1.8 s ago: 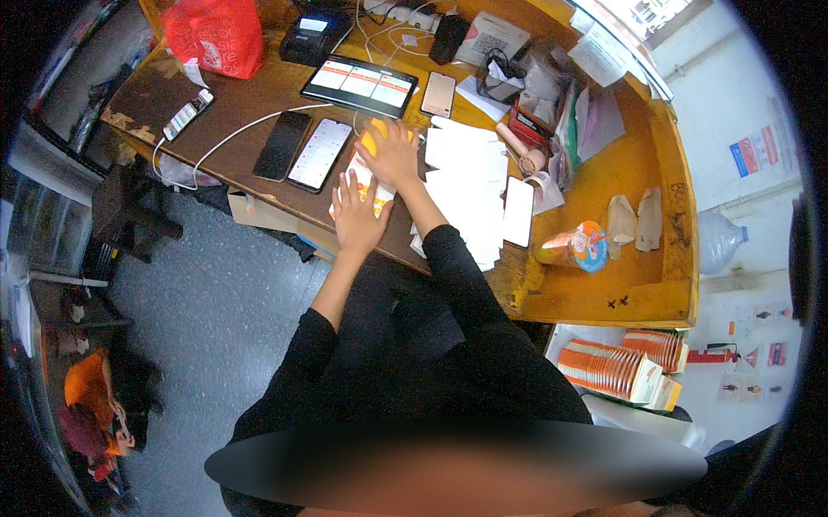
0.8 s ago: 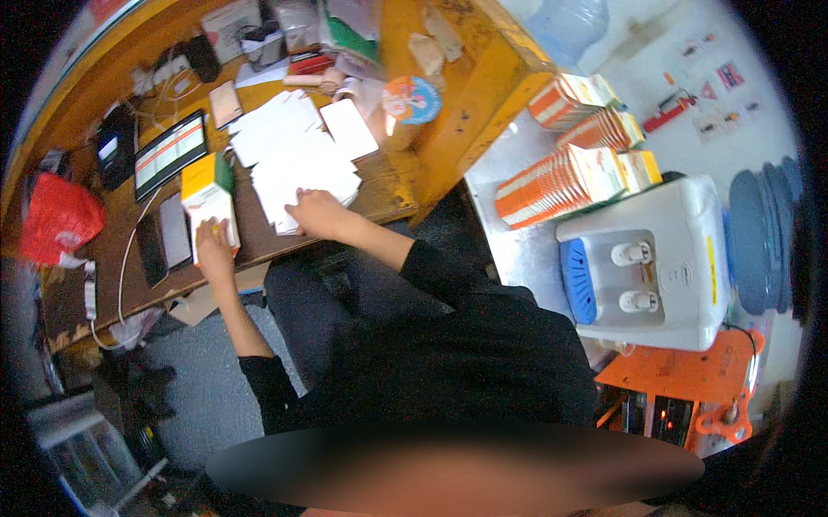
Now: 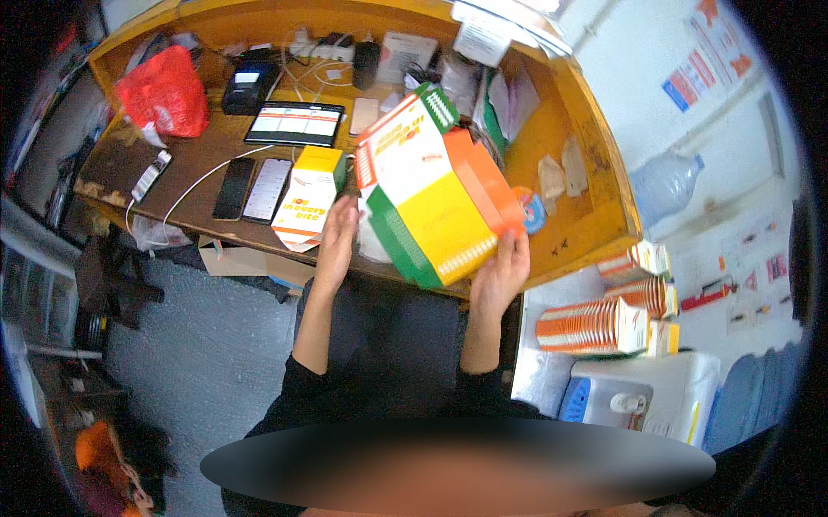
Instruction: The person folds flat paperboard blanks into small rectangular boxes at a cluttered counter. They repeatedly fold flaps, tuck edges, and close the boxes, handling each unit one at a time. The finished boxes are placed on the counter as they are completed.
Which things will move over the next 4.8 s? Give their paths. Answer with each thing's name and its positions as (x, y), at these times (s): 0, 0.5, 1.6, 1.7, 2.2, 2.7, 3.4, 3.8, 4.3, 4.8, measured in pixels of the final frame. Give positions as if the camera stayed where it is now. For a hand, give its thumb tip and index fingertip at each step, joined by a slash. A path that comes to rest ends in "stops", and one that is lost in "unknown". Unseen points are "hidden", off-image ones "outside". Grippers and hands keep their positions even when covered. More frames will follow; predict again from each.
printed paperboard food box: (430, 191) (338, 205) (278, 307) (276, 307) (238, 285) (281, 296) (276, 315) (261, 309) (268, 269) (225, 289)
left hand: (351, 210)/(347, 198) (333, 249)/(322, 228) (320, 289)/(306, 270) (318, 288)/(302, 269) (279, 289)/(263, 280) (331, 306)/(309, 279) (296, 284)/(290, 276) (301, 297)/(291, 284) (258, 310)/(229, 288) (187, 342)/(173, 316)
right hand: (510, 231)/(506, 217) (363, 287)/(370, 245) (338, 274)/(335, 265) (338, 276)/(335, 267) (313, 302)/(305, 269) (327, 278)/(334, 248) (324, 283)/(318, 274) (319, 293)/(308, 282) (317, 285)/(323, 235) (447, 235)/(461, 215)

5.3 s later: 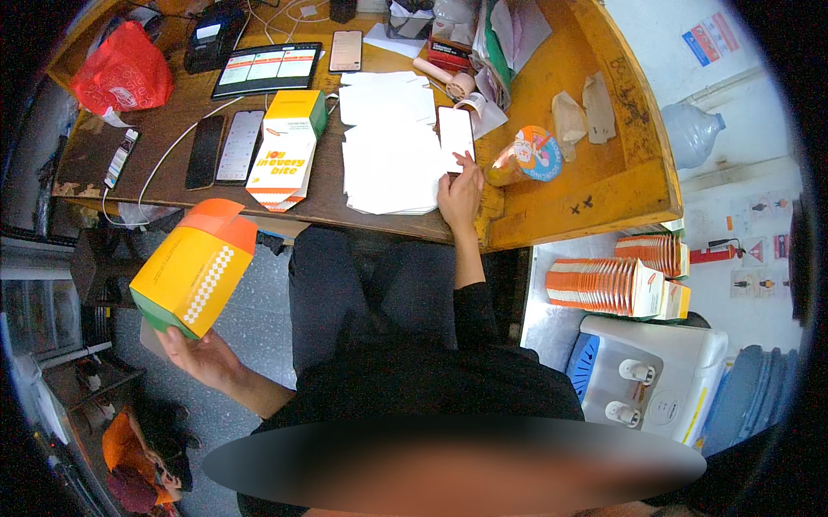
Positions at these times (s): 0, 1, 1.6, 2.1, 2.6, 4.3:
printed paperboard food box: (194, 269) (187, 269) (189, 267) (189, 268) (189, 266) (253, 270)
left hand: (167, 330)/(155, 307) (164, 330)/(152, 309) (165, 328)/(154, 305) (165, 328)/(153, 305) (166, 327)/(154, 305) (189, 315)/(196, 286)
right hand: (446, 175)/(459, 156) (464, 169)/(476, 154) (464, 168)/(474, 153) (465, 171)/(473, 157) (463, 170)/(471, 154) (332, 267)/(347, 206)

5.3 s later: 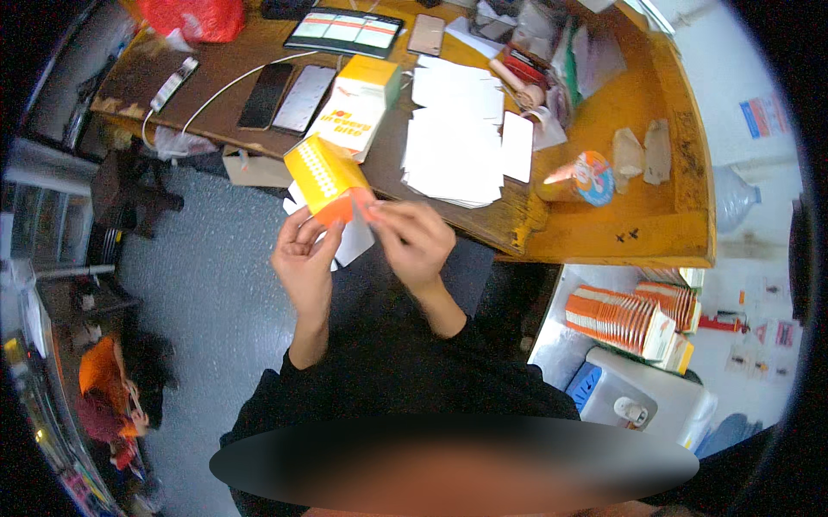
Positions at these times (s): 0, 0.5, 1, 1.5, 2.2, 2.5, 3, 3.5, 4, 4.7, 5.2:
printed paperboard food box: (329, 191) (317, 215) (312, 220) (297, 180) (311, 199) (295, 214) (295, 230) (260, 218) (321, 145) (271, 248) (263, 249)
left hand: (337, 225)/(311, 200) (342, 226)/(346, 224) (339, 229)/(338, 228) (307, 228)/(291, 218) (357, 229)/(352, 198) (325, 214)/(322, 205) (334, 221)/(316, 208) (296, 217)/(288, 213) (349, 233)/(327, 194) (330, 214)/(326, 203) (322, 215)/(328, 209)
right hand: (377, 215)/(376, 208) (361, 225)/(361, 212) (359, 226)/(352, 214) (328, 244)/(331, 200) (367, 196)/(366, 184) (358, 205)/(355, 197) (350, 216)/(339, 209) (323, 281)/(323, 234) (369, 194)/(363, 183) (354, 205)/(348, 199) (345, 213)/(344, 208)

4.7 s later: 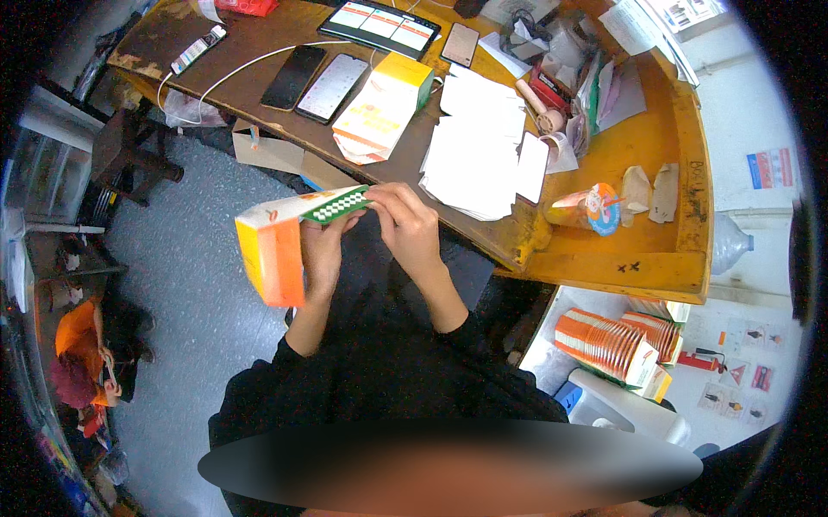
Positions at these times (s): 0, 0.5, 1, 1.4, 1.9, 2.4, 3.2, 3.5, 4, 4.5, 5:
printed paperboard food box: (282, 233) (274, 232) (276, 229) (278, 200) (337, 218) (352, 218) (340, 216) (333, 220) (330, 222) (343, 227) (363, 267)
left hand: (347, 206)/(343, 194) (338, 206)/(345, 201) (331, 208)/(332, 197) (314, 210)/(297, 192) (285, 210)/(313, 179) (345, 203)/(343, 198) (357, 220)/(359, 210) (351, 224)/(351, 217) (356, 219)/(344, 201) (369, 227)/(365, 217) (304, 198)/(332, 187)
right hand: (374, 201)/(370, 195) (363, 207)/(364, 203) (363, 215)/(350, 206) (354, 218)/(342, 196) (395, 200)/(394, 190) (394, 204)/(386, 193) (380, 220)/(382, 208) (370, 229)/(369, 215) (376, 232)/(362, 211) (366, 230)/(374, 201) (385, 217)/(383, 206)

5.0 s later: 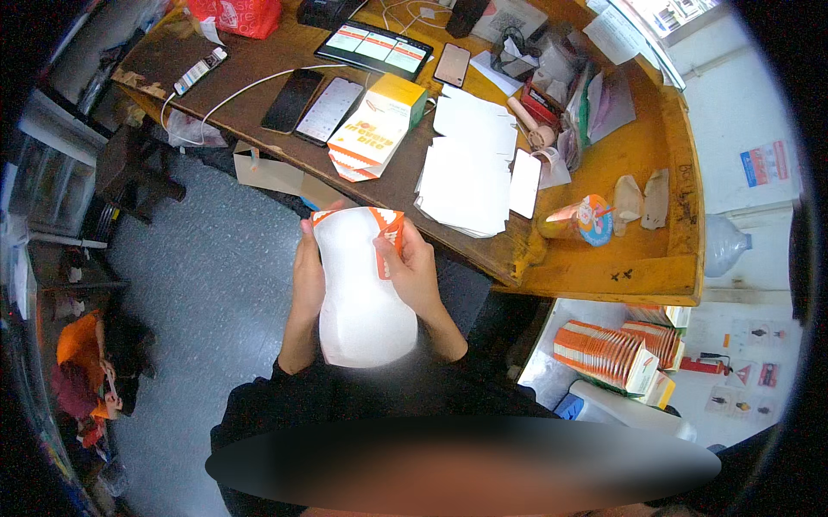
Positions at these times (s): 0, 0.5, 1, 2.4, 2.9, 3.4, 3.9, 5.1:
printed paperboard food box: (360, 284) (353, 257) (346, 231) (378, 124) (378, 117) (395, 126) stops
printed paperboard food box: (467, 160) (467, 160) (467, 160) (467, 160) (467, 160) (470, 154) (463, 147) (347, 243)
left hand: (302, 218)/(329, 208) (328, 229)/(335, 217) (298, 252)/(303, 229) (358, 139)/(345, 125) (386, 169)/(372, 142) (384, 163)/(363, 142) (413, 169)/(412, 151) (389, 228)/(388, 217)
right hand: (380, 236)/(379, 226) (381, 244)/(378, 234) (386, 238)/(389, 217) (400, 131)/(413, 83) (404, 154)/(442, 103) (459, 208)/(455, 199) (543, 242)/(544, 225) (430, 232)/(434, 218)

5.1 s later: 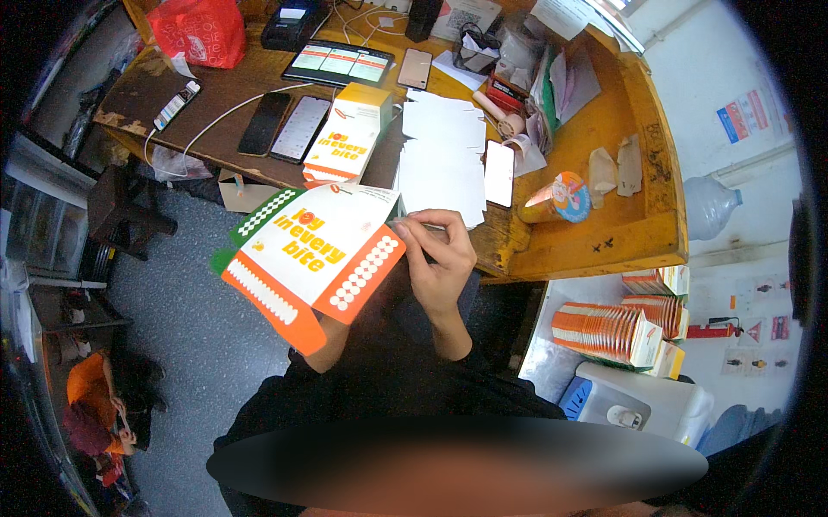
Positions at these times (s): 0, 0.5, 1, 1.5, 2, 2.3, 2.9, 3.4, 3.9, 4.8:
printed paperboard food box: (321, 248) (307, 210) (337, 257) (313, 251) (303, 268) (296, 262) (311, 219) (274, 206) (280, 199) (278, 198)
left hand: (364, 232)/(363, 221) (360, 225)/(350, 207) (372, 246)/(359, 224) (368, 234)/(363, 223) (355, 236)/(352, 225) (340, 240)/(328, 227) (335, 243)/(305, 221) (247, 259)/(226, 234) (239, 254)/(225, 232) (238, 249)/(226, 230)
right hand: (401, 229)/(403, 215) (383, 242)/(371, 220) (405, 221)/(410, 197) (402, 219)/(399, 203) (379, 237)/(375, 226) (372, 246)/(359, 233) (362, 255)/(344, 239) (495, 204)/(512, 188) stops

